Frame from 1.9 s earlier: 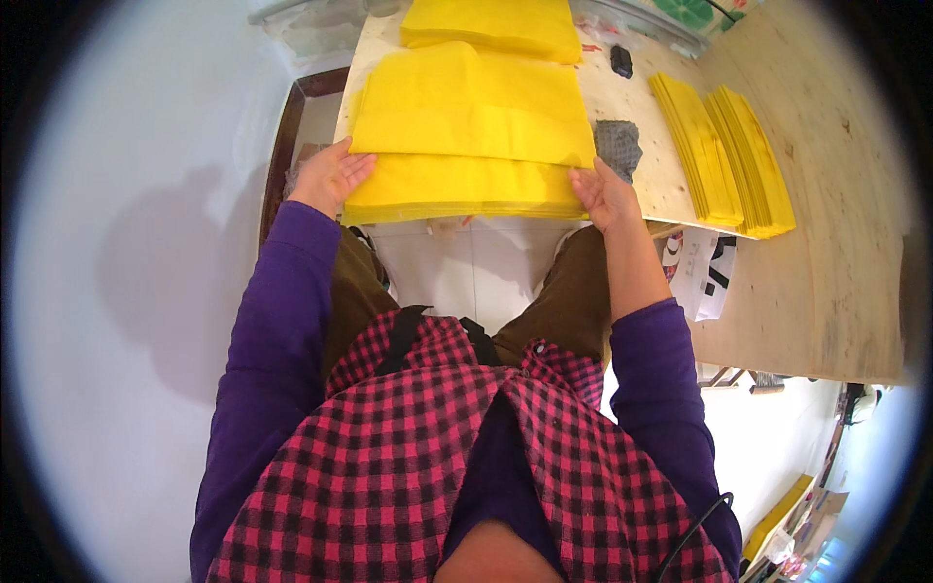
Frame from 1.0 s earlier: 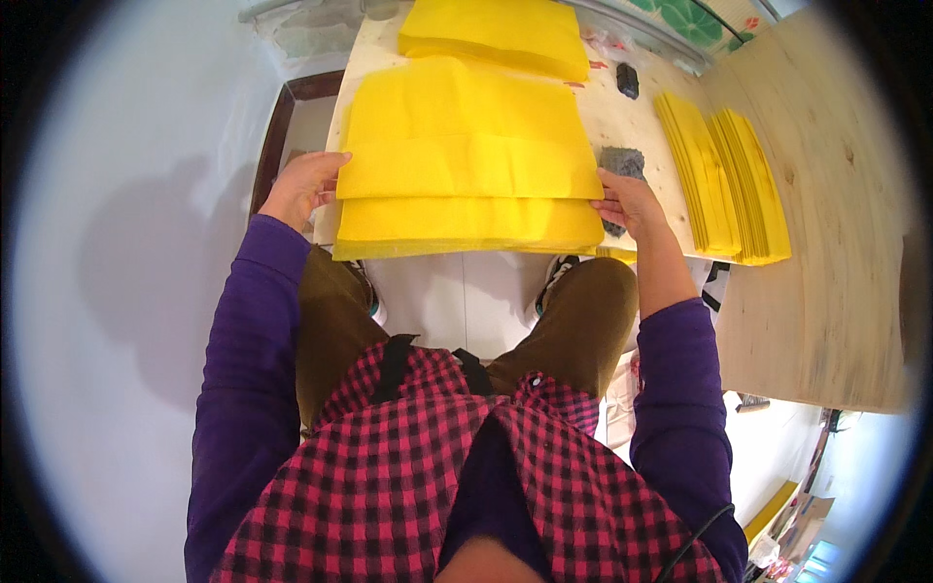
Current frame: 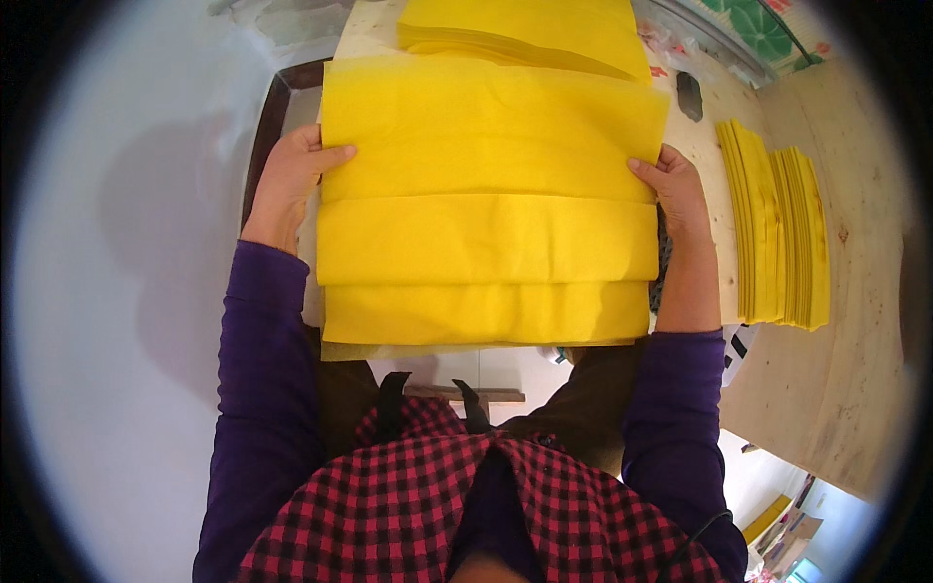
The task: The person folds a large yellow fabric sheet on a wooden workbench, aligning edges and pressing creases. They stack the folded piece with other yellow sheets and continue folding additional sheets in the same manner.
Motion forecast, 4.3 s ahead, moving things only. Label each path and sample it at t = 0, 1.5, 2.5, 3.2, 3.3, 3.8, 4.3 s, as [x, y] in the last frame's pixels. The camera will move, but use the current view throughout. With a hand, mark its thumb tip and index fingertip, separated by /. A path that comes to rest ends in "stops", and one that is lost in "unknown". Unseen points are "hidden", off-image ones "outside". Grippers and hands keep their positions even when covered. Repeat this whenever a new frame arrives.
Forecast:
bundle of yellow fabric sheets: [488, 178] [490, 185] [486, 204] [484, 207] [485, 208] [486, 203] [511, 212]
left hand: [354, 143]/[356, 133] [350, 136]/[350, 128] [328, 150]/[339, 136] [334, 180]/[344, 164] [336, 181]/[346, 168] [296, 147]/[328, 128] [533, 154]/[536, 115]
right hand: [631, 157]/[632, 146] [650, 157]/[645, 147] [653, 165]/[648, 149] [640, 195]/[639, 187] [639, 195]/[638, 188] [637, 195]/[636, 189] [632, 188]/[630, 183]

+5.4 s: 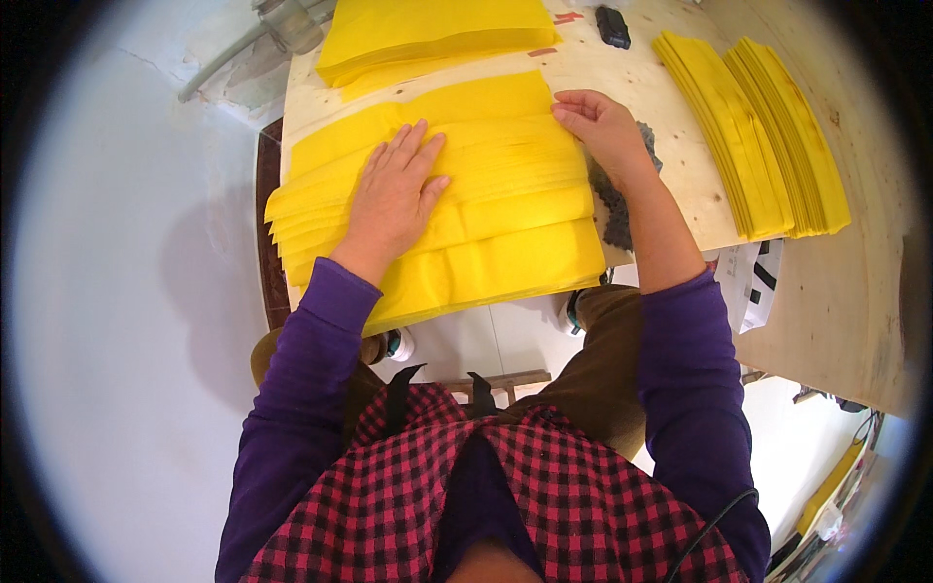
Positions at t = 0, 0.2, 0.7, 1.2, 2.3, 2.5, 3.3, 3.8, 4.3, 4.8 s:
bundle of yellow fabric sheets: [452, 182] [449, 188] [438, 196] [434, 200] [433, 193] [435, 191] [447, 183] [435, 201] [425, 191] [421, 196]
left hand: [442, 178]/[437, 137] [443, 178]/[431, 134] [437, 179]/[420, 138] [438, 186]/[416, 142] [404, 182]/[385, 146] [407, 184]/[394, 145] [420, 183]/[409, 144] [426, 181]/[406, 142] [409, 172]/[383, 139] [402, 189]/[374, 157]
right hand: [559, 114]/[556, 99] [556, 119]/[555, 100] [558, 119]/[554, 100] [560, 118]/[556, 99] [558, 117]/[556, 98] [557, 116]/[555, 98] [534, 88]/[534, 71] [428, 140]/[423, 126] [421, 152]/[414, 136] [411, 165]/[406, 141]

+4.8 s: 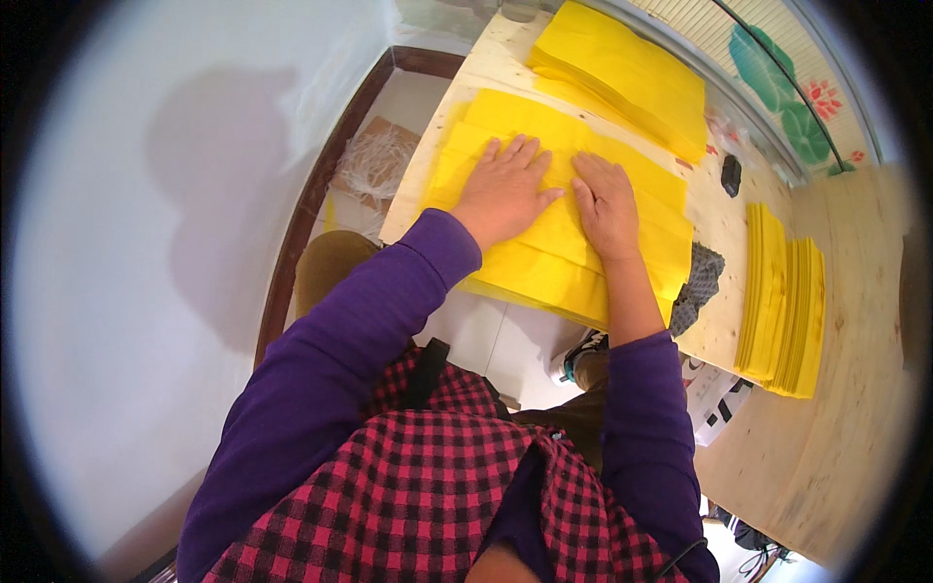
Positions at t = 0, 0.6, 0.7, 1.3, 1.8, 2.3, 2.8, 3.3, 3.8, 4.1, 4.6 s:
left hand: [556, 192]/[543, 151] [552, 188]/[537, 146] [558, 190]/[546, 148] [533, 172]/[509, 127] [528, 171]/[501, 125] [523, 171]/[498, 123] [485, 152]/[453, 114] [602, 210]/[590, 164] [535, 173]/[518, 130] unknown
right hand: [575, 181]/[579, 160] [584, 208]/[606, 173] [585, 208]/[606, 173] [601, 211]/[626, 181] [612, 192]/[647, 173] [588, 201]/[626, 182] unknown

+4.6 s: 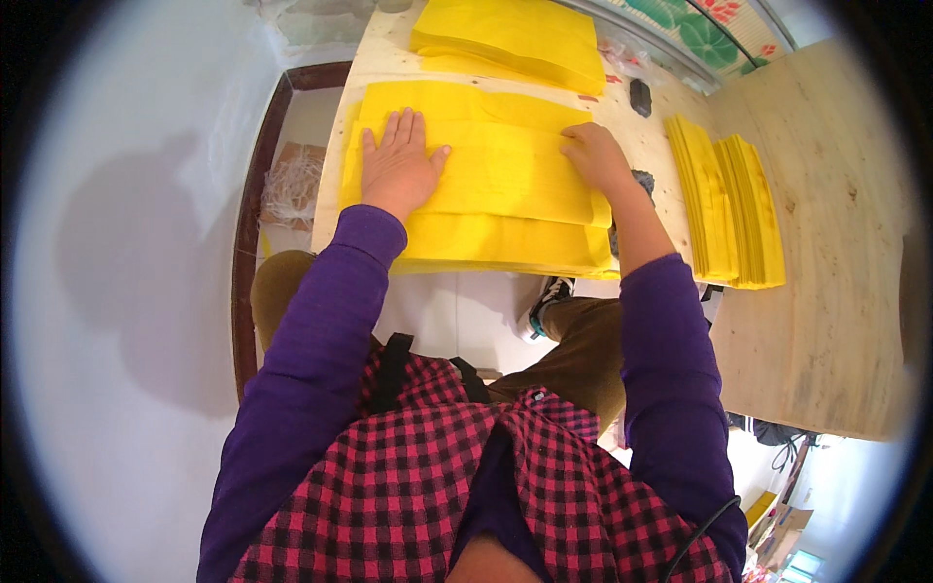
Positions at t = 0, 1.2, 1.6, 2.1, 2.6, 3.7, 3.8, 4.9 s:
bundle of yellow fabric sheets: [478, 171] [576, 292] [589, 327] [699, 269] [734, 212] [709, 204] [709, 202] [649, 214]
left hand: [441, 147]/[415, 113] [525, 270]/[548, 279] [551, 285]/[554, 268] [698, 230]/[698, 203] [726, 135]/[724, 130] [674, 122]/[675, 122] [673, 119]/[675, 119] [617, 112]/[607, 100]
right hand: [566, 146]/[573, 133] [671, 321]/[666, 317] [655, 384]/[653, 373] [712, 368]/[711, 359] [755, 269]/[749, 265] [723, 272]/[730, 270] [724, 272]/[730, 269] [672, 282]/[673, 275]

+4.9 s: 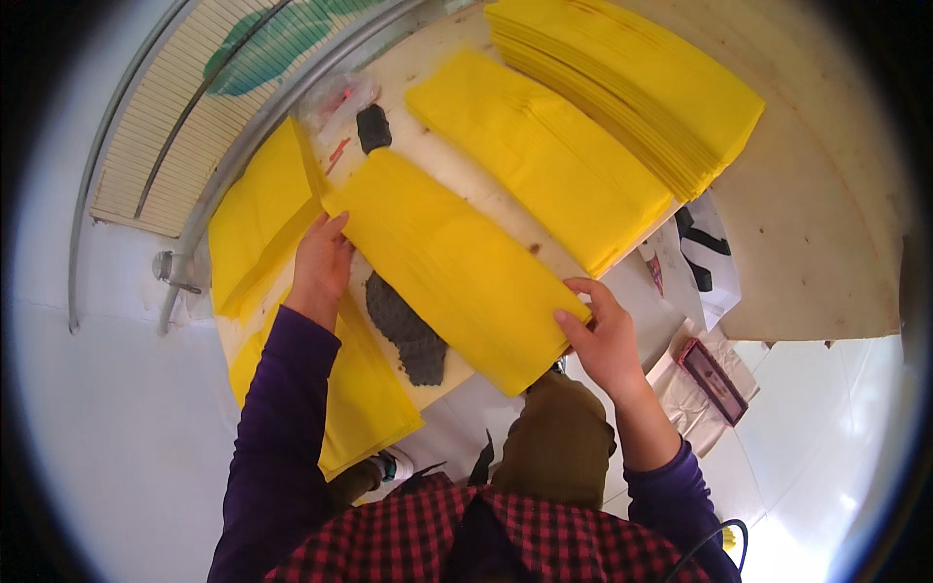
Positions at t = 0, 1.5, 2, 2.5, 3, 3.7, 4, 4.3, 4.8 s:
left hand: [337, 209]/[336, 197] [448, 92]/[425, 63] [461, 111]/[415, 105] [506, 120]/[503, 96] [512, 129]/[509, 107] [512, 128]/[490, 91] [512, 127]/[498, 98] [511, 124]/[497, 94] [393, 156]/[401, 138]
right hand: [562, 315]/[568, 294] [612, 173]/[615, 146] [543, 105]/[551, 89] [542, 102]/[547, 92] [553, 98]/[549, 97] [540, 94]/[544, 96] [534, 118]/[540, 97] [519, 137]/[529, 92] [645, 284]/[644, 282]

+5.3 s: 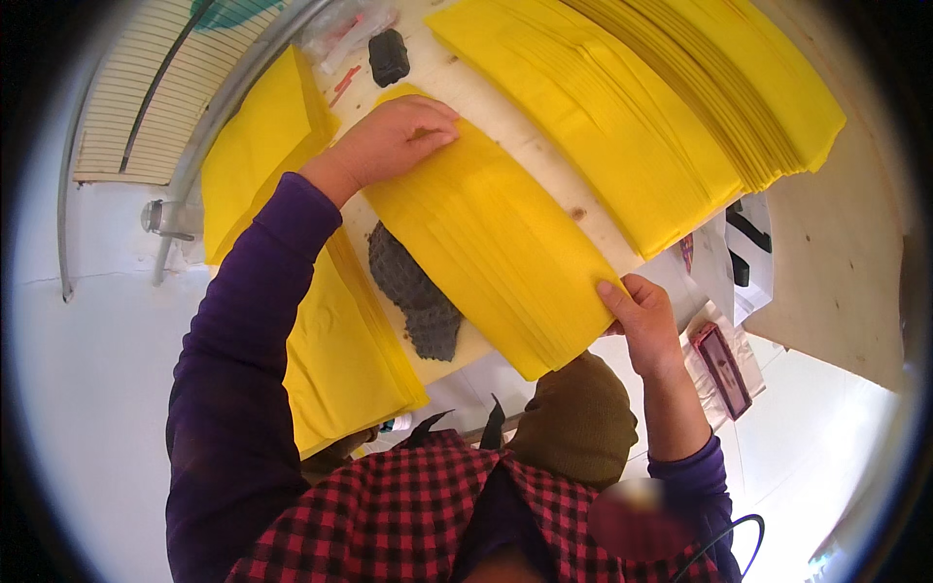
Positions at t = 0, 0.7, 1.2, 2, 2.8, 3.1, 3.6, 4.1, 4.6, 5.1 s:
bundle of yellow fabric sheets: [488, 233] [490, 239] [535, 203] [610, 102] [596, 109] [600, 112] [605, 115] [600, 113] [608, 122] [617, 129]
left hand: [444, 139]/[449, 131] [408, 131]/[409, 109] [362, 62]/[359, 54] outside outside outside outside outside outside [592, 83]/[594, 29]
right hand: [602, 278]/[594, 292] [613, 322]/[620, 313] [703, 307]/[697, 295] [755, 206]/[754, 181] [727, 193]/[727, 190] [723, 193]/[725, 189] [759, 228]/[752, 208] [746, 241]/[766, 200] [746, 229]/[763, 194] [730, 220]/[755, 188]

